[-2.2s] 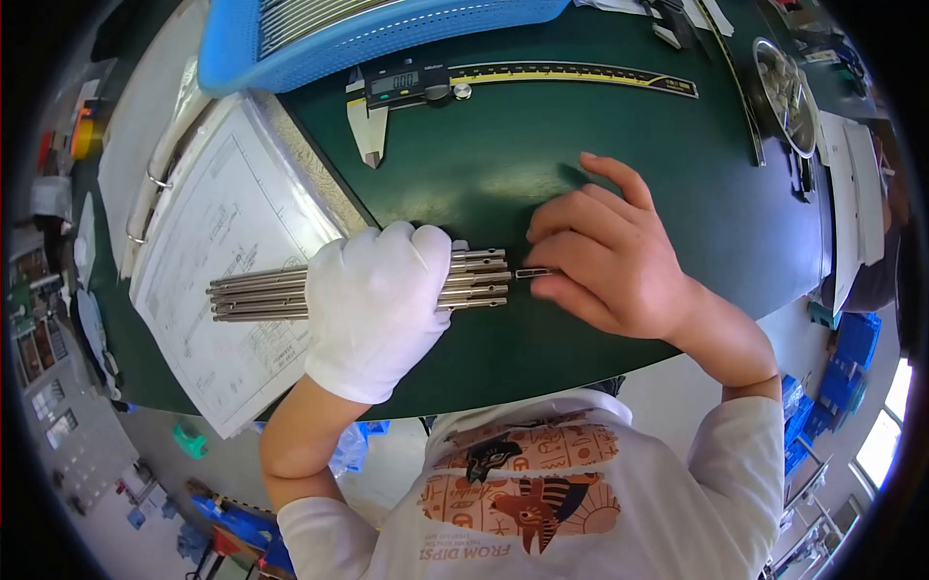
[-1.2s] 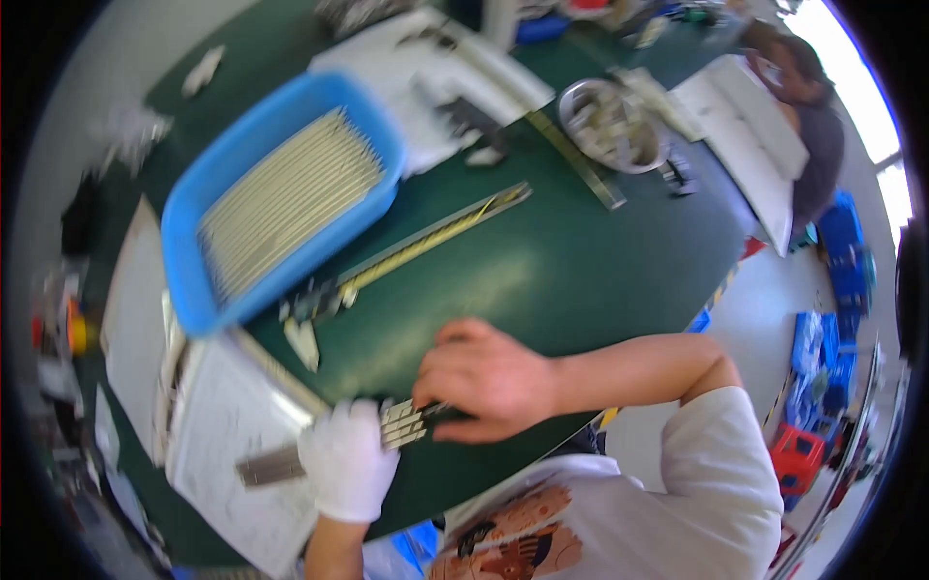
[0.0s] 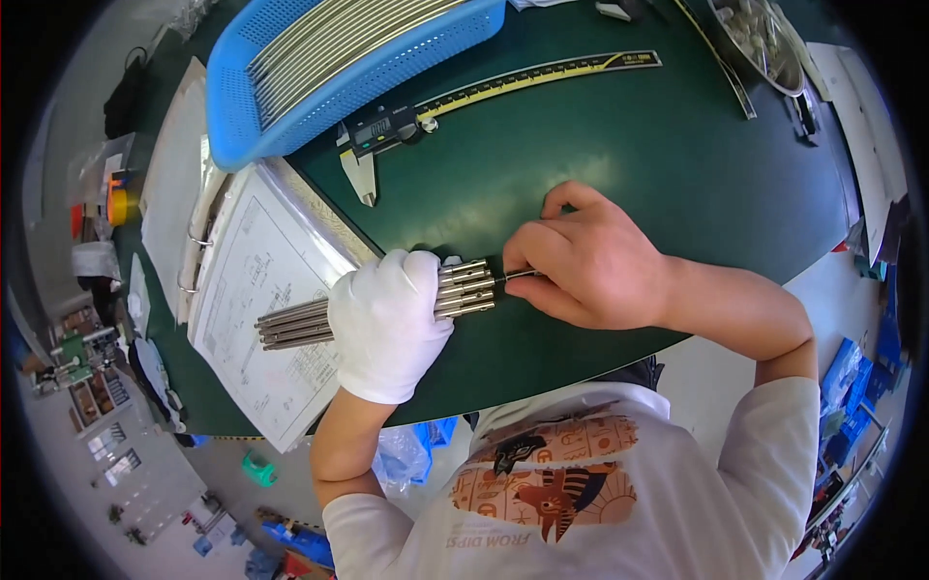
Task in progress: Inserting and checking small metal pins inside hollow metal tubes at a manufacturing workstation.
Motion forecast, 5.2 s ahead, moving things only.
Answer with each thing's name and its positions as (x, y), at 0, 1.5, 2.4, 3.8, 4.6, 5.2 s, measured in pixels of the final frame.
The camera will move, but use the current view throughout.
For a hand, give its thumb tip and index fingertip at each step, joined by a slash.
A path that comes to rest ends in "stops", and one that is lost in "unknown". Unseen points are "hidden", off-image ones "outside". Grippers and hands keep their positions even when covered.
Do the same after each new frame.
small dark metal pin gauge: (534, 271) hidden (530, 265) (535, 257) (564, 216) (554, 278)
right hand: (522, 292)/(518, 269) (504, 303)/(536, 278) (543, 274)/(529, 256) (550, 269)/(533, 252) (574, 227)/(558, 203) (553, 285)/(551, 272)

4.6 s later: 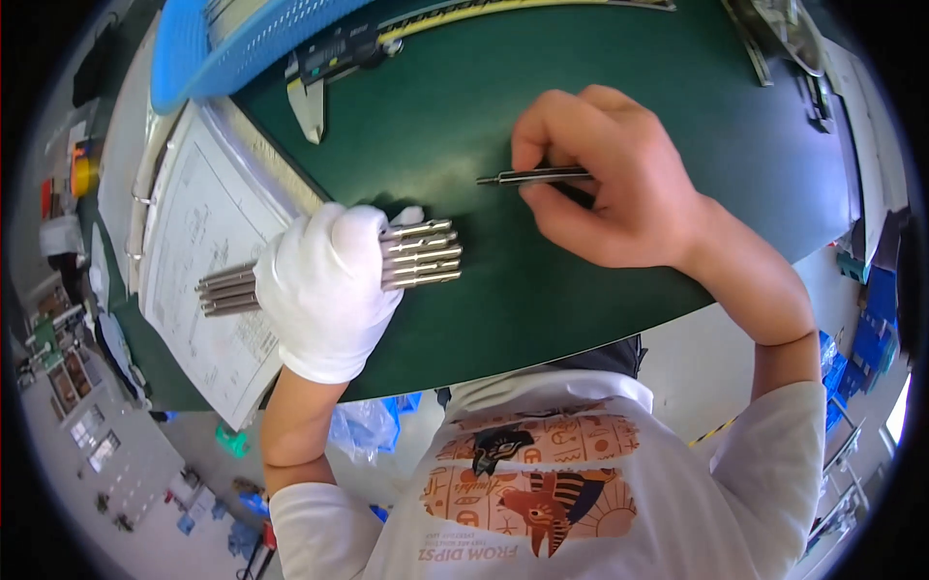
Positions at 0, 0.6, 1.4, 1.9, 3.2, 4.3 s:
small dark metal pin gauge: (540, 175) (524, 243) (513, 229) (521, 234) (482, 233) (506, 192)
left hand: (400, 216)/(368, 221) (410, 235)/(379, 240) (422, 223)/(382, 238) (420, 233)/(389, 238) (395, 239)/(381, 243) (381, 232)/(375, 213)
right hand: (549, 189)/(534, 161) (522, 251)/(521, 237) (507, 242)/(520, 225) (523, 243)/(522, 228) (489, 238)/(506, 223) (513, 206)/(530, 181)

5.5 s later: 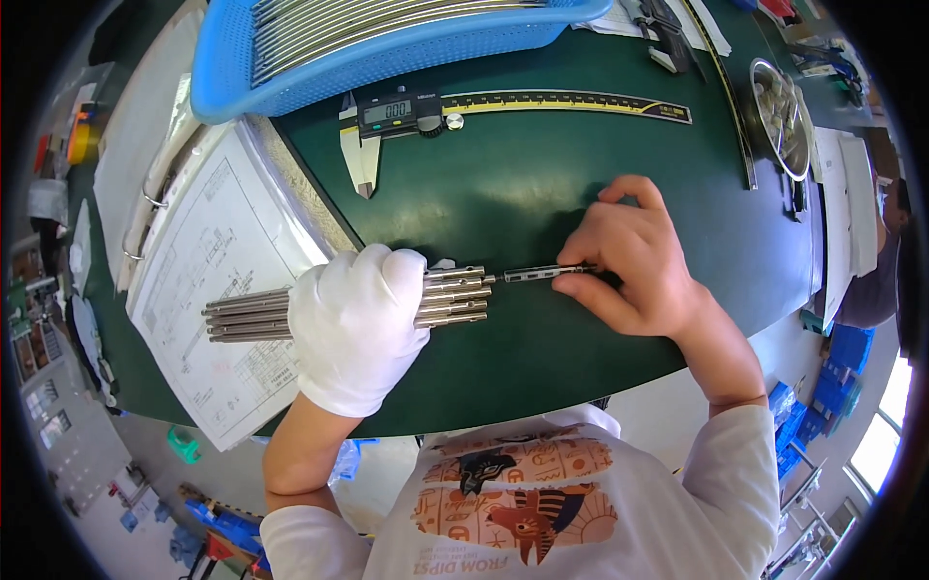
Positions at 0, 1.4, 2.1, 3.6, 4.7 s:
small dark metal pin gauge: (546, 273) (553, 277) (549, 285) (552, 285) (550, 294)
left hand: (437, 267)/(403, 271) (434, 279)/(403, 281) (449, 266)/(401, 291) stops
right hand: (556, 276)/(576, 263) (558, 288)/(574, 264) (543, 290)/(561, 273) (541, 292)/(546, 272) (528, 310)/(532, 274)

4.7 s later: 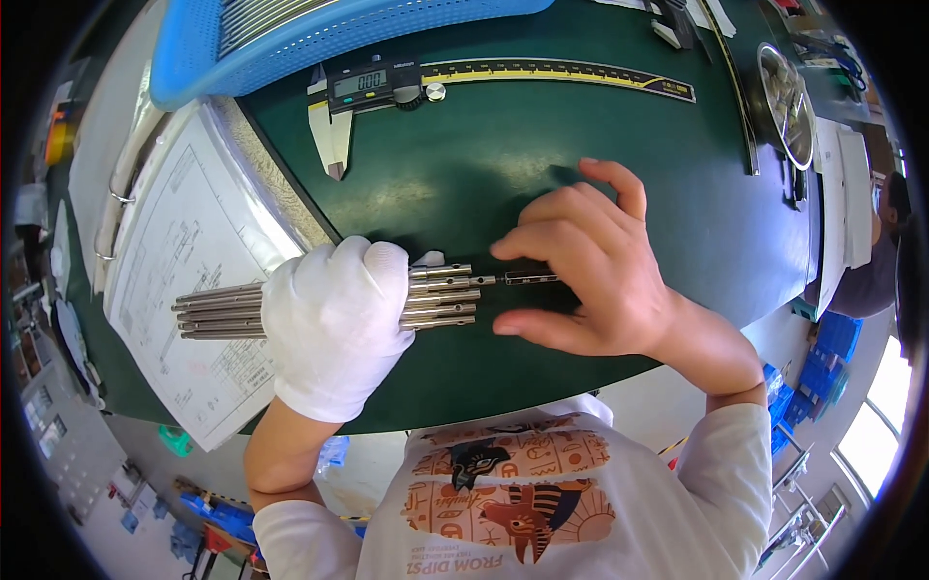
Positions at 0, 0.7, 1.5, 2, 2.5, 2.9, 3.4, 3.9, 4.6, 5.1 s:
bundle of metal tubes: (328, 304) (328, 305) (326, 307) (300, 286) (326, 280) (332, 293) stops
small dark metal pin gauge: (540, 277) (542, 276) (540, 275) (459, 262) (488, 278) (530, 279) (535, 286) (530, 288) (539, 291) (540, 287)
left hand: (429, 260)/(379, 282) (425, 261)/(377, 279) (414, 265)/(381, 272) (355, 255)/(339, 257) (408, 249)/(377, 252) (405, 262)/(396, 254) (408, 272)/(398, 262) (415, 264)/(400, 262) (396, 278)/(399, 255) (425, 253)/(393, 265)
right hand: (516, 293)/(520, 256) (512, 287)/(519, 255) (522, 295)/(532, 268) (455, 283)/(472, 254) (511, 288)/(531, 274) (526, 283)/(525, 269) (546, 289)/(538, 276) (521, 298)/(537, 286) (519, 302)/(530, 281) (519, 307)/(539, 284)

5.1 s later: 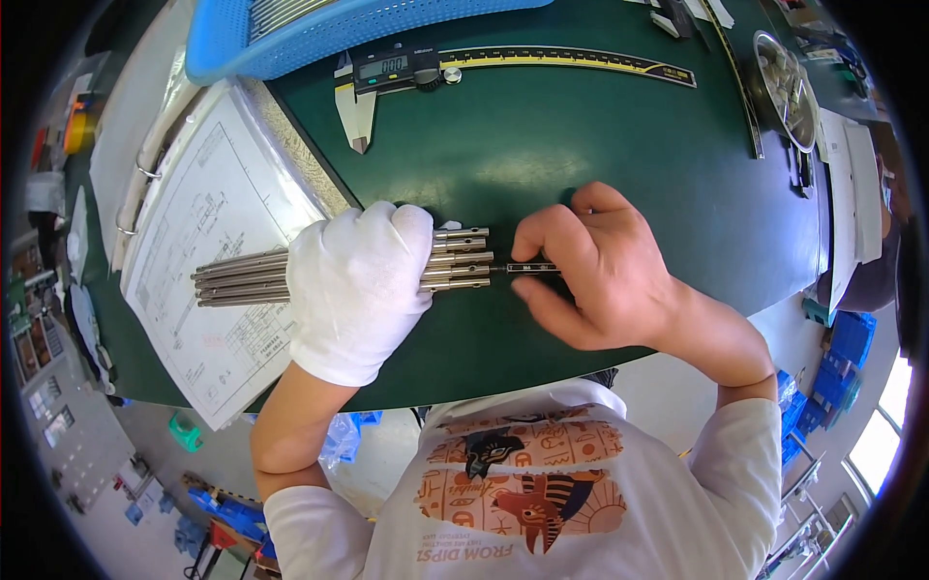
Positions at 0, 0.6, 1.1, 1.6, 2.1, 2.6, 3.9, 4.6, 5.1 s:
small dark metal pin gauge: (543, 267) (535, 268) (536, 268) (534, 270) (537, 271) (540, 277) (477, 259) (491, 261) (513, 265)
left hand: (434, 235)/(403, 244) (415, 250)/(408, 234) (421, 248)/(401, 248) (411, 253)/(400, 243) (434, 243)/(401, 248) (436, 244)/(401, 254) (414, 235)/(383, 251) (426, 233)/(398, 248) (426, 245)/(408, 247)
right hand: (523, 287)/(542, 263) (519, 278)/(530, 257) (519, 275)/(532, 259) (514, 274)/(533, 256) (544, 284)/(566, 259) (540, 282)/(567, 259) (482, 282)/(507, 252) (499, 277)/(513, 252) (515, 280)/(526, 255)

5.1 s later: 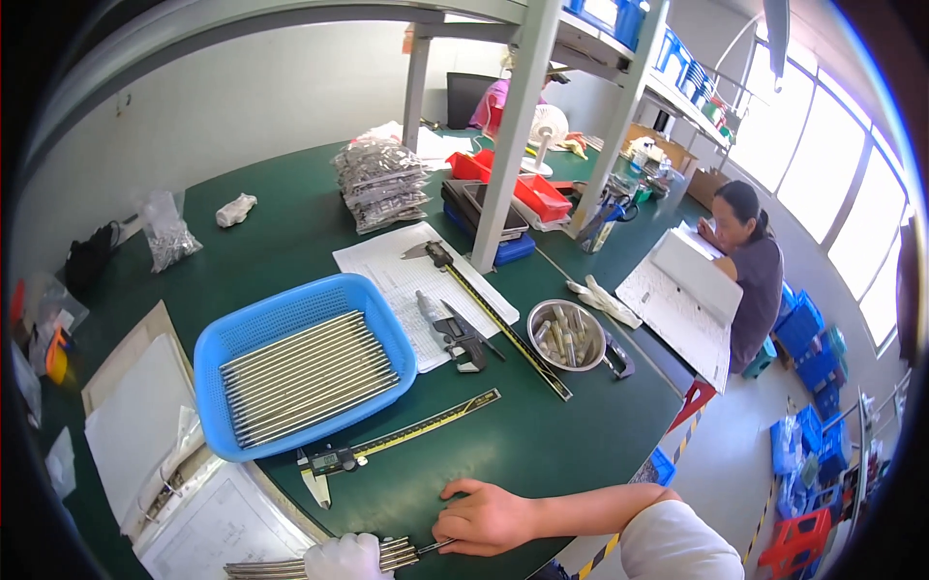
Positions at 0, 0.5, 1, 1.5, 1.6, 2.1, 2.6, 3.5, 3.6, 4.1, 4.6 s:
bundle of metal tubes: (327, 565) (328, 564) (323, 567) (351, 559) (350, 557) (332, 562) (344, 558) (320, 545) (301, 555) (331, 562) (335, 567)
small dark metal pin gauge: (438, 545) (433, 545) (433, 543) (421, 551) (413, 550) (411, 551) (412, 550) (428, 513) (432, 515) (451, 526) (443, 529)
left hand: (380, 549)/(369, 553) (381, 549)/(372, 551) (377, 546)/(368, 549) (372, 547)/(358, 555) (368, 546)/(356, 555) (370, 543)/(357, 553) (368, 545)/(351, 551) (379, 527)/(363, 524) (374, 525)/(362, 516) (373, 544)/(370, 538) (368, 549)/(365, 537)
right hand: (444, 552)/(444, 537) (442, 548)/(443, 538) (439, 549)/(438, 535) (427, 558)/(432, 540) (424, 558)/(429, 540) (423, 553)/(431, 536) (416, 555)/(416, 533) outside outside/(338, 568) (469, 525)/(450, 506) (451, 531)/(450, 518)

